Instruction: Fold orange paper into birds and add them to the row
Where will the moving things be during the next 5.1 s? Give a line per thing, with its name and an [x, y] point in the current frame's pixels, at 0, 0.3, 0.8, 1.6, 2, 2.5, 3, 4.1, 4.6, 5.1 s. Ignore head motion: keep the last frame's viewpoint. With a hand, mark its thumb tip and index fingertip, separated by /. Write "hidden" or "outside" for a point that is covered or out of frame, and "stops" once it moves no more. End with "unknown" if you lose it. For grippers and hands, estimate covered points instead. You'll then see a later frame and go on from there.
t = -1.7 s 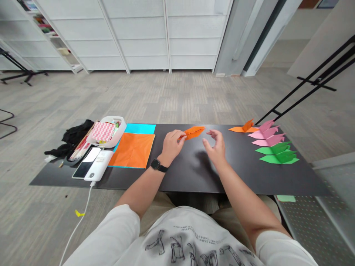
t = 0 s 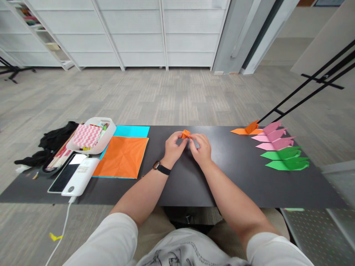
orange origami bird: [186, 134] [185, 135] [188, 140] [185, 137] [184, 138] [183, 141] [183, 146] [191, 129] [192, 135] [190, 145]
left hand: [186, 139]/[186, 136] [187, 139]/[187, 135] [189, 140]/[190, 139] [189, 140]/[188, 138] [187, 138]/[186, 137] [186, 137]/[184, 137] [174, 129]/[175, 131] [188, 140]/[186, 139] [187, 140]/[186, 138] [184, 145]/[189, 146]
right hand: [191, 140]/[187, 137] [192, 140]/[188, 138] [193, 140]/[190, 134] [191, 140]/[190, 142] [190, 141]/[190, 143] [187, 142]/[189, 145] [185, 145]/[188, 148] [191, 140]/[191, 140] [192, 140]/[192, 140] [195, 143]/[190, 143]

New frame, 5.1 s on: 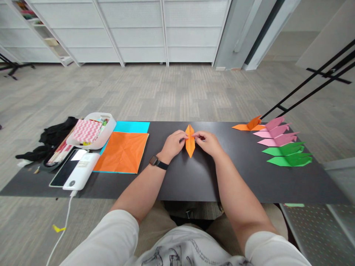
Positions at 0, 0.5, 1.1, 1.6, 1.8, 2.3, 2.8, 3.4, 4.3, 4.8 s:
orange origami bird: [190, 140] [191, 145] [190, 148] [191, 150] [190, 150] [190, 148] [191, 146] [191, 145] [189, 146] [189, 147]
left hand: [184, 140]/[189, 141] [190, 145]/[192, 143] [188, 145]/[193, 141] [187, 143]/[190, 138] [188, 144]/[190, 139] [188, 145]/[190, 144] [190, 153]/[191, 146] [191, 149]/[191, 148] [187, 145]/[185, 145] [188, 145]/[184, 147]
right hand: [196, 139]/[191, 138] [194, 143]/[191, 138] [191, 146]/[190, 140] [192, 147]/[191, 139] [192, 147]/[190, 139] [192, 146]/[191, 139] [195, 143]/[192, 137] [199, 142]/[193, 136] [192, 145]/[193, 144] [192, 144]/[193, 145]

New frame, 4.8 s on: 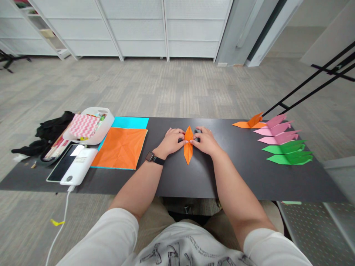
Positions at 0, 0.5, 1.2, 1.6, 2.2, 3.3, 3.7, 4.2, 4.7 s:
orange origami bird: [188, 144] [188, 144] [188, 145] [188, 145] [188, 145] [188, 145] [188, 145] [188, 145] [190, 135]
left hand: [187, 142]/[183, 143] [186, 140]/[184, 140] [186, 140]/[188, 137] [186, 140]/[188, 137] [186, 141]/[189, 136] [185, 141]/[187, 138] [185, 141]/[185, 137] [185, 141]/[185, 131] [189, 135]/[187, 136]
right hand: [191, 141]/[193, 142] [190, 140]/[192, 141] [191, 140]/[192, 135] [190, 140]/[190, 133] [190, 140]/[189, 134] [190, 141]/[189, 134] [190, 141]/[189, 133] [191, 138]/[191, 134] [193, 130]/[197, 129]

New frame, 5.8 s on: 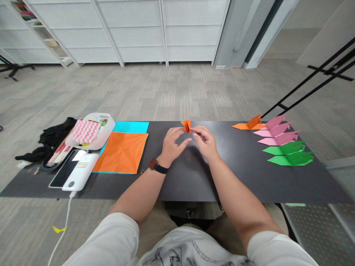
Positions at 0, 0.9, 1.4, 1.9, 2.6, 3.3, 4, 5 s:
orange origami bird: [187, 126] [189, 132] [190, 131] [189, 138] [192, 132] [191, 125] [187, 127] [187, 129]
left hand: [191, 139]/[187, 132] [186, 134]/[186, 133] [186, 135]/[185, 136] [186, 135]/[186, 133] [185, 136]/[186, 137] [188, 136]/[185, 134] [187, 134]/[184, 134] [185, 132]/[182, 134]
right hand: [193, 134]/[190, 131] [192, 135]/[190, 134] [193, 135]/[192, 135] [193, 134]/[192, 131] [194, 134]/[195, 133] [191, 134]/[193, 133] [188, 137]/[191, 137] [187, 138]/[190, 139]

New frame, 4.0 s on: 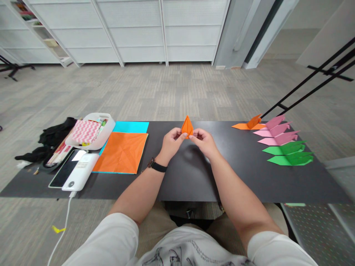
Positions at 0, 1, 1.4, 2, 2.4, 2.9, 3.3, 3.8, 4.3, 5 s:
orange origami bird: [187, 127] [187, 129] [190, 128] [194, 131] [194, 133] [194, 135] [193, 137] [190, 132] [189, 132] [187, 129]
left hand: [187, 134]/[184, 134] [185, 132]/[182, 134] [187, 136]/[185, 137] [191, 140]/[187, 142] [193, 142]/[189, 143] [192, 142]/[188, 144] [191, 143]/[186, 144] [189, 139]/[184, 141] [183, 132]/[184, 132] [184, 133]/[183, 134]
right hand: [188, 137]/[191, 137] [187, 138]/[190, 139] [189, 136]/[191, 137] [193, 133]/[194, 129] [194, 133]/[194, 131] [195, 133]/[192, 132] [196, 132]/[191, 136] [190, 137]/[190, 136] [191, 135]/[192, 137] [192, 134]/[191, 129]

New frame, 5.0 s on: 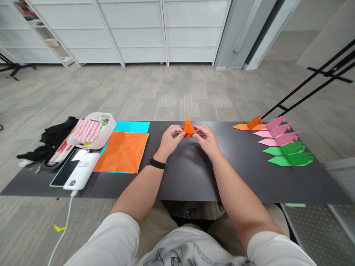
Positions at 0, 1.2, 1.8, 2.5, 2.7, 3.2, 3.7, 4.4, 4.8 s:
orange origami bird: [188, 129] [190, 136] [188, 138] [190, 135] [191, 135] [187, 140] stops
left hand: [185, 133]/[184, 134] [186, 136]/[186, 136] [183, 138]/[181, 139] [185, 141]/[187, 143] [187, 144]/[190, 145] [187, 139]/[186, 138] [185, 138]/[185, 134] [189, 141]/[186, 135] [189, 141]/[186, 135]
right hand: [193, 134]/[192, 129] [193, 135]/[192, 135] [189, 138]/[188, 139] [192, 139]/[192, 139] [193, 140]/[192, 139] [192, 139]/[191, 139] [198, 132]/[198, 124] [198, 132]/[198, 124] [198, 132]/[200, 129]

